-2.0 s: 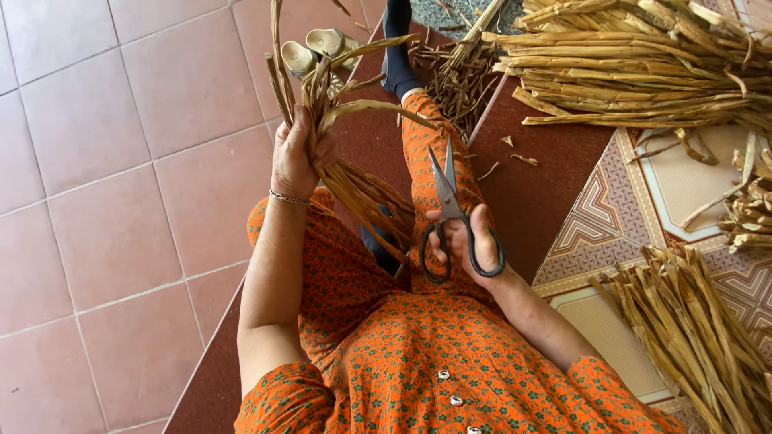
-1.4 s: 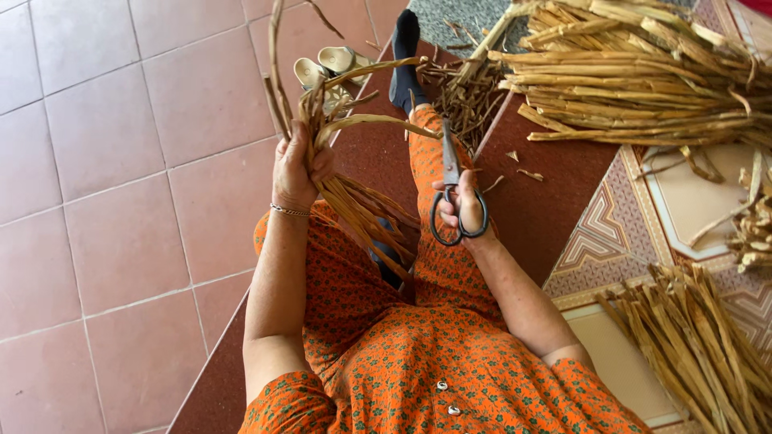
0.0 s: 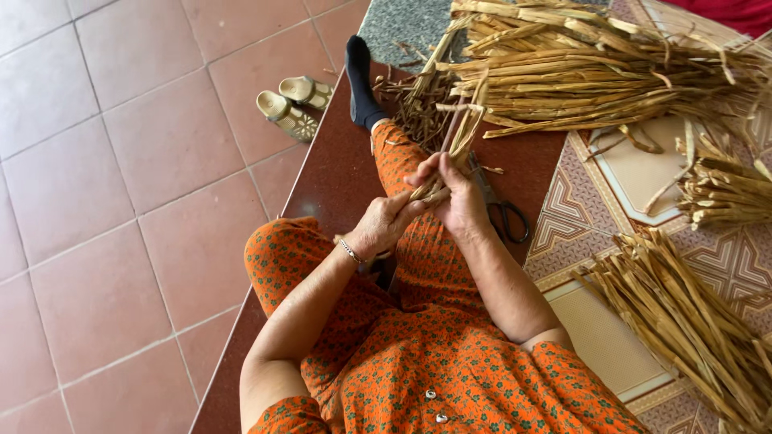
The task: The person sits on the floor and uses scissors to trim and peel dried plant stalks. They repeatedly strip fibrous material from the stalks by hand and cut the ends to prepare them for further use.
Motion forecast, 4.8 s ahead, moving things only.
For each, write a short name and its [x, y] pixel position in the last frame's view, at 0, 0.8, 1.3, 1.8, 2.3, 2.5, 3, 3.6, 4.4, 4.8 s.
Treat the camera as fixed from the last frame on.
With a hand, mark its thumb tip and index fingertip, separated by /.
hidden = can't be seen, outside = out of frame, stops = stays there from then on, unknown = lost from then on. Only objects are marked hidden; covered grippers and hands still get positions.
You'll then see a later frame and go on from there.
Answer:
bunch of trimmed dried stalks: [437, 178] [458, 211] [445, 192] [456, 193] [596, 274] [656, 333] [639, 326] [632, 326] hidden hidden
left hand: [420, 206]/[418, 207] [431, 227]/[434, 234] [415, 216]/[419, 221] [447, 215]/[451, 211] [454, 210]/[465, 188] [422, 193]/[433, 178] [367, 145]/[375, 134] [368, 142]/[377, 138] [413, 131]/[420, 131] [405, 150]/[412, 150]
right hand: [454, 154]/[430, 160] [551, 139]/[539, 138] [570, 156]/[551, 145] [396, 245]/[407, 221] [644, 291]/[641, 289] [693, 347]/[687, 344] [666, 338]/[643, 350] [551, 299]/[580, 263] [579, 205]/[582, 198] [524, 129]/[522, 151]

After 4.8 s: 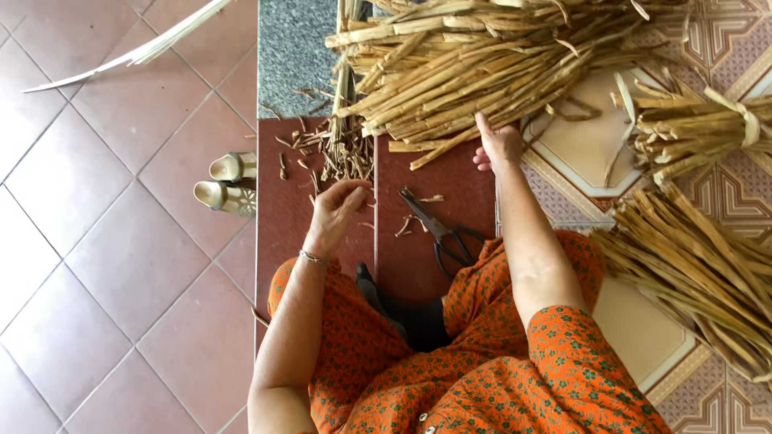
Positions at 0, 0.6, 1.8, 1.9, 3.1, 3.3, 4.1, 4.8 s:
bunch of dried stalks: hidden [476, 150] [500, 176] [496, 176] [474, 180] [488, 184] [524, 175] [524, 169]
left hand: [360, 190]/[368, 186] [425, 196]/[423, 188] [469, 223]/[467, 234] [461, 223]/[456, 223] [459, 204]/[460, 224] [463, 216]/[465, 236] [439, 211]/[440, 206] [427, 180]/[424, 176]
right hand: [480, 116]/[489, 136] [449, 182]/[449, 179] [517, 146]/[504, 148] [511, 142]/[499, 147] [484, 159]/[476, 166] [504, 154]/[495, 158] [541, 145]/[528, 153] [526, 142]/[512, 145]

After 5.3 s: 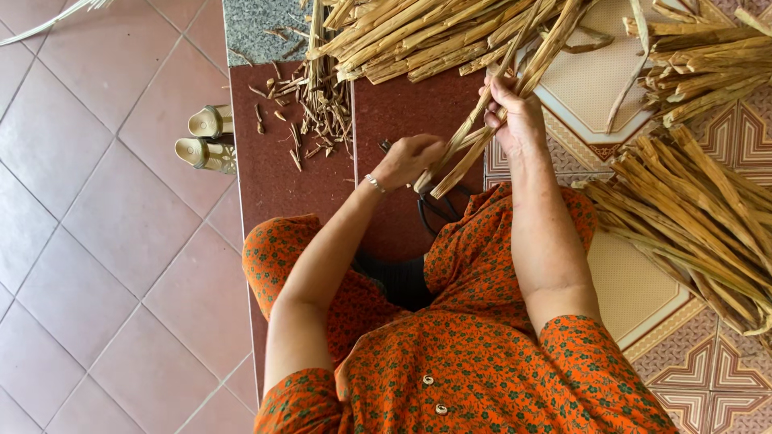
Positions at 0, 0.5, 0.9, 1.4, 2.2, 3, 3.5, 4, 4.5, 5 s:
bunch of dried stalks: [507, 102] [508, 106] [541, 103] [579, 97] [525, 91] [532, 103] [530, 106] [551, 93] [537, 95] [523, 91]
left hand: [440, 149]/[443, 144] [476, 132]/[477, 152] [494, 162]/[498, 177] [454, 119]/[451, 123] [444, 147]/[455, 134] [484, 138]/[484, 159] [470, 164]/[477, 166] [423, 103]/[416, 81] [427, 142]/[430, 139] [466, 121]/[469, 124]
right hand: [493, 80]/[490, 81] [499, 79]/[493, 83] [537, 76]/[534, 78] [608, 70]/[589, 68] [521, 56]/[503, 59] [529, 69]/[517, 73] [535, 74]/[527, 79] [561, 68]/[545, 72] [541, 63]/[520, 72] [499, 75]/[496, 79]

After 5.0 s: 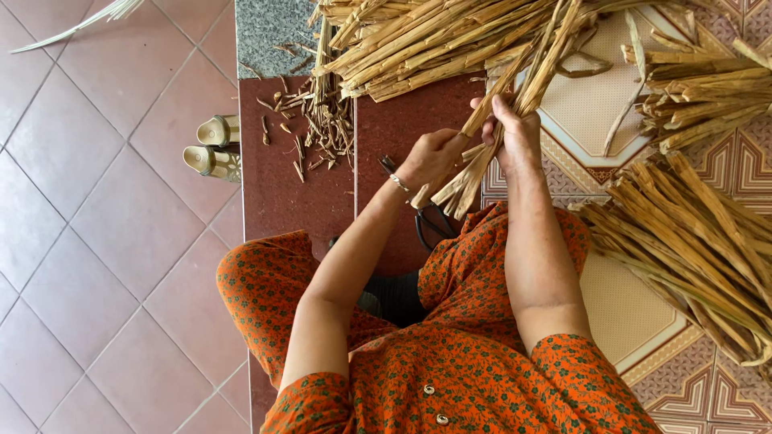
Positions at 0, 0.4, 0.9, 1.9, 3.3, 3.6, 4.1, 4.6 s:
bunch of dried stalks: [519, 111] [519, 111] [504, 114] [452, 135] [456, 139] stops
single dried stalk: [482, 111] [489, 119] [475, 122] [414, 145] [413, 147] [415, 149] [413, 144] [421, 154]
left hand: [463, 138]/[466, 141] [474, 141]/[477, 153] [464, 138]/[468, 142] [392, 160]/[393, 133] [379, 150]/[380, 136] [384, 152]/[384, 147] [382, 148]/[381, 134] [406, 169]/[403, 161]
right hand: [496, 95]/[493, 98] [506, 89]/[500, 94] [488, 99]/[480, 98] [431, 154]/[430, 134] [434, 149]/[435, 148] [436, 145]/[436, 144] [434, 144]/[434, 138] [434, 139]/[433, 140]

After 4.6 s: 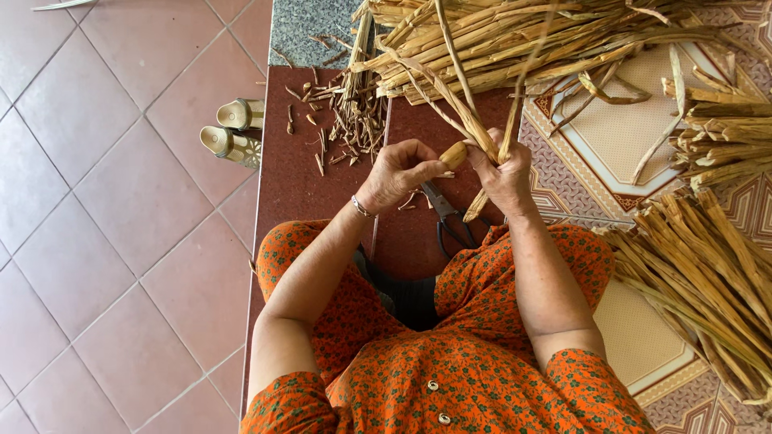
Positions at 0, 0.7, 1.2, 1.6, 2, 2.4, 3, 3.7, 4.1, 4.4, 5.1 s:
bunch of dried stalks: [492, 147] [477, 148] [547, 127] [512, 141] [548, 139] [562, 140] [593, 143] [578, 136] [556, 135] [503, 135] [509, 144]
single dried stalk: [456, 154] [458, 158] [461, 114] [499, 127] [506, 146] [521, 145] hidden hidden hidden hidden hidden
single dried stalk: hidden hidden hidden hidden hidden hidden hidden [516, 74] [512, 107] [462, 135] [463, 144]
left hand: [440, 167]/[437, 159] [454, 169]/[452, 146] [429, 142]/[435, 129] [452, 193]/[469, 182] [445, 176]/[449, 161] [443, 175]/[446, 164] [458, 173]/[462, 162] [451, 118]/[449, 114] [427, 155]/[437, 131] [409, 151]/[422, 134] [410, 148]/[412, 140]
right hand: [470, 142]/[468, 143] [469, 147]/[466, 153] [529, 114]/[515, 115] [518, 115]/[515, 103] [569, 105]/[559, 104] [594, 112]/[585, 103] [630, 112]/[612, 118] [600, 100]/[582, 104] [535, 103]/[530, 109] [480, 130]/[487, 111] [486, 147]/[484, 144]

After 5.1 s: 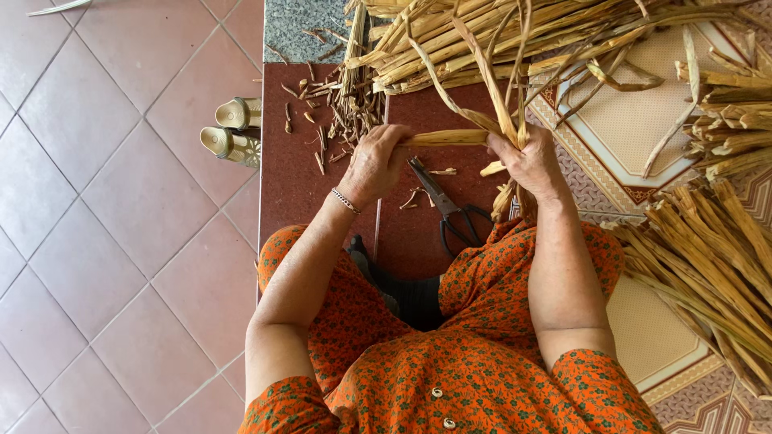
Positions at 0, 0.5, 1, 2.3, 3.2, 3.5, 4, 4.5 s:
bunch of dried stalks: [513, 135] [514, 133] [512, 130] [494, 138] [486, 143] [476, 152] [562, 117] [559, 110]
single dried stalk: [464, 137] [461, 138] [462, 135] [459, 151] [464, 155] [454, 149] [473, 92] [509, 115]
left hand: [409, 144]/[411, 135] [412, 146]/[413, 150] [416, 141]/[410, 132] [446, 172]/[447, 138] [462, 162]/[458, 142] [454, 156]/[447, 149] [430, 127]/[431, 107] [446, 154]/[453, 158]
right hand: [489, 139]/[487, 136] [485, 138]/[484, 134] [483, 143]/[485, 140] [474, 138]/[470, 139] [468, 136]/[470, 139] [460, 149]/[461, 144] [543, 100]/[535, 97] [542, 90]/[538, 85]

